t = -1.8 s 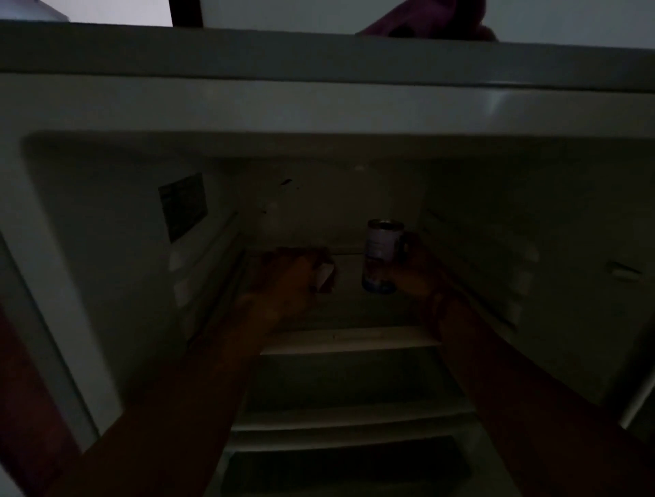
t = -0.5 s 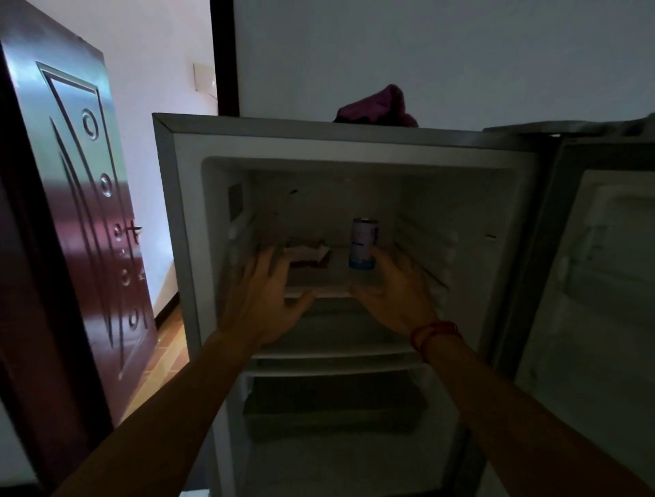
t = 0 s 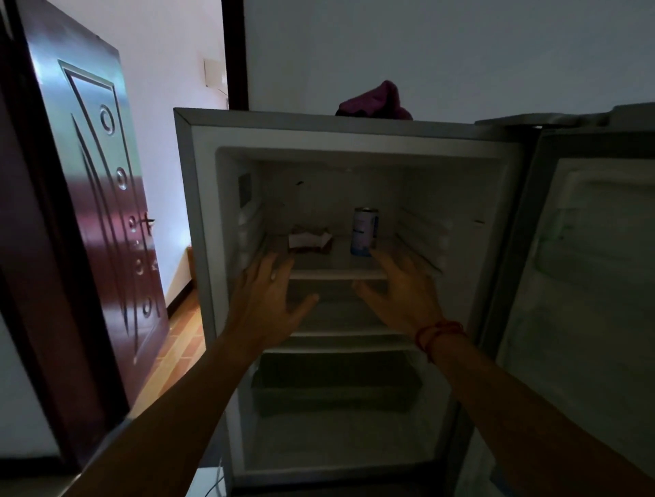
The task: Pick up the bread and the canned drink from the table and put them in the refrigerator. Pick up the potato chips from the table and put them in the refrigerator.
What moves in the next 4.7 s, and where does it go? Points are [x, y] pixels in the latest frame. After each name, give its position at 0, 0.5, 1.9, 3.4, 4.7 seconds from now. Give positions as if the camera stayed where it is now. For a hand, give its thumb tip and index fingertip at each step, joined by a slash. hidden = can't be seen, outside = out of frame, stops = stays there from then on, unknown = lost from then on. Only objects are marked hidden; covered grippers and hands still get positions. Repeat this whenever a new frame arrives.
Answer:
left hand: [317, 293]/[292, 258] [266, 366]/[247, 302] unknown
right hand: [355, 284]/[372, 248] [327, 344]/[360, 291] unknown

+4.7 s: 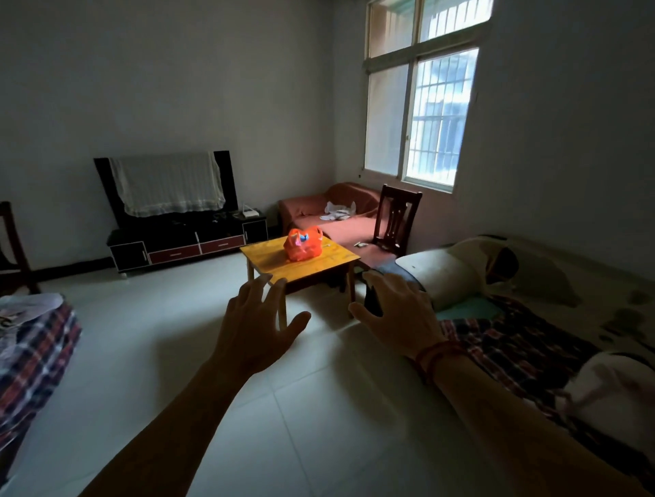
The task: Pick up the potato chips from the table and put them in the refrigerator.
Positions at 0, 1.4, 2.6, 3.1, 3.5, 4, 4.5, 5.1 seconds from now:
left hand: [306, 313]/[282, 284] [314, 209]/[302, 203] [301, 200]/[294, 201] [298, 208]/[290, 210] [300, 215]/[293, 215] [309, 225]/[305, 226] [293, 231]/[291, 235] [291, 236]/[292, 236]
right hand: [353, 305]/[365, 273] [332, 209]/[337, 200] [313, 203]/[316, 198] [311, 212]/[312, 210] [308, 218]/[309, 216] [307, 221]/[308, 220] [302, 229]/[305, 229] [300, 238]/[304, 238]

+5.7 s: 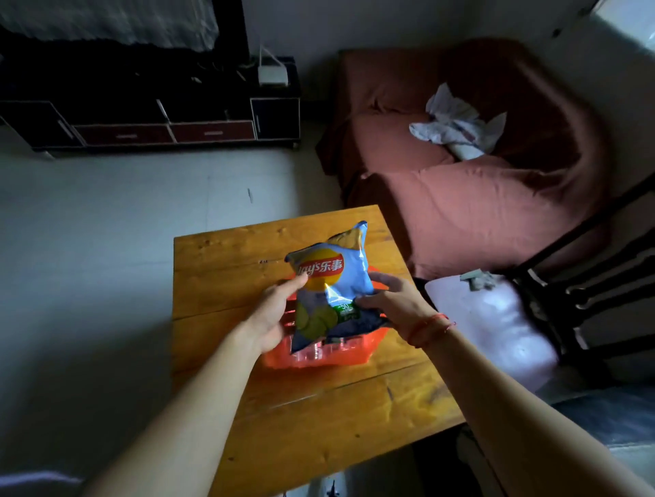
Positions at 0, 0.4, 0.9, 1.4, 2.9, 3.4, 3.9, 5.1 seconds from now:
blue Lay's potato chip bag: [331, 290] [338, 202] outside outside hidden hidden hidden hidden
left hand: [313, 277]/[319, 280] [315, 198]/[323, 196] unknown
right hand: [357, 306]/[354, 281] [388, 245]/[371, 198] unknown

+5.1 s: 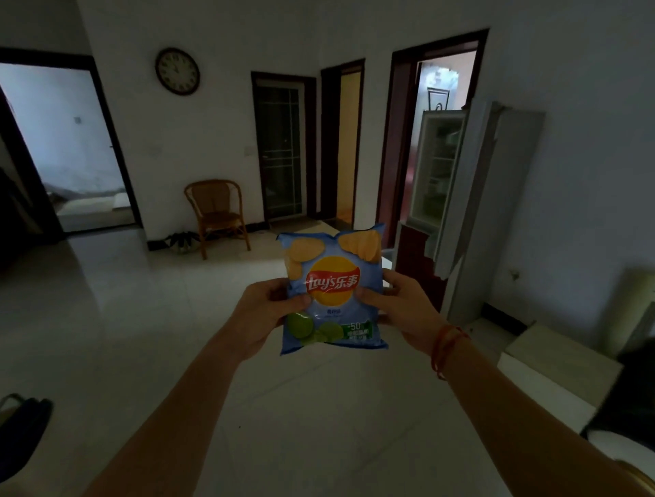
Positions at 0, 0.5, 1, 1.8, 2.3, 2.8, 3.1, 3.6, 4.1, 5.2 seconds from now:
blue Lay's potato chip bag: [333, 290] [305, 221] [318, 198] [344, 176] [368, 172] [408, 169] [422, 169] [432, 173] [427, 168] [449, 163]
left hand: [308, 298]/[311, 283] [290, 222]/[292, 216] [307, 199]/[309, 195] [336, 173]/[339, 173] [360, 170]/[364, 170] [401, 168]/[405, 167] [415, 166]/[422, 168] [432, 177]/[435, 173] [428, 168]/[436, 168] [453, 163]/[458, 163]
right hand: [355, 290]/[356, 272] [319, 221]/[321, 212] [328, 199]/[330, 191] [351, 176]/[354, 173] [373, 173]/[376, 170] [413, 171]/[417, 170] [427, 173]/[433, 172] [431, 174]/[437, 173] [426, 171]/[432, 169] [449, 163]/[454, 160]

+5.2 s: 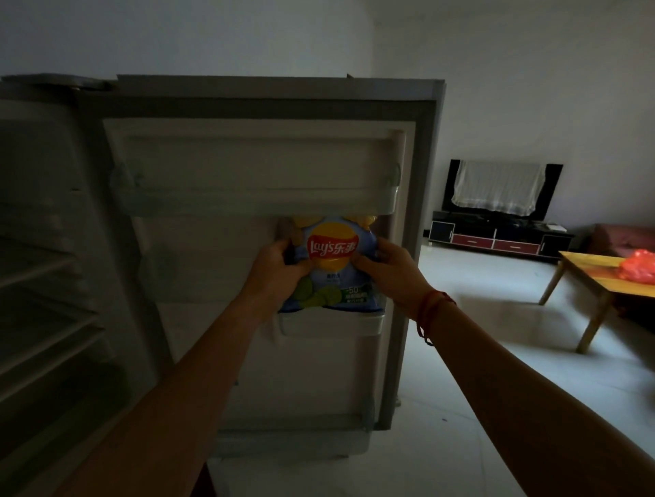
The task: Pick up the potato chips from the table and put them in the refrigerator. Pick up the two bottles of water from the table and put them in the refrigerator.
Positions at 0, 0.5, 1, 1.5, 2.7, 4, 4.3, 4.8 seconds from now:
blue Lay's potato chip bag: [333, 261] [328, 276] [331, 276] [328, 275] [337, 275] [337, 275] hidden hidden
left hand: [309, 260]/[306, 255] [311, 279]/[307, 271] [304, 256]/[299, 269] [315, 287]/[303, 286] [321, 318]/[289, 281] [640, 438]/[585, 361] outside outside
right hand: [355, 258]/[353, 245] [349, 281]/[357, 266] [359, 261]/[360, 254] [350, 281]/[357, 261] [373, 313]/[394, 264] outside outside outside

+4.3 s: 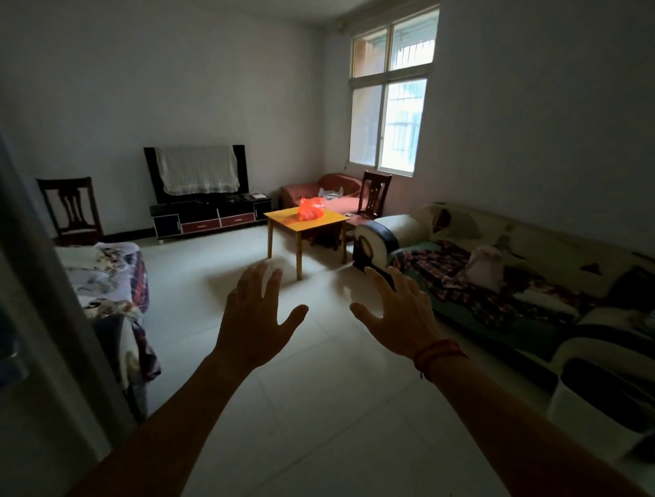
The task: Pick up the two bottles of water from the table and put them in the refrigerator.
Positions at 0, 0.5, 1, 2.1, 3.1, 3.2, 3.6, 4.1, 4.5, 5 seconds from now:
left hand: [305, 304]/[277, 276] [330, 274]/[306, 255] [318, 233]/[303, 223] [337, 187]/[327, 183] [325, 180]/[318, 177] [325, 178]/[319, 175] [324, 172]/[318, 170] [316, 176]/[310, 175] [314, 180]/[308, 180] [313, 186]/[307, 187]
right hand: [353, 304]/[370, 269] [364, 272]/[375, 245] [344, 237]/[353, 220] [350, 188]/[353, 183] [335, 181]/[338, 175] [336, 179]/[338, 174] [334, 177]/[336, 172] [325, 180]/[326, 175] [321, 182]/[322, 179] [318, 188]/[318, 187]

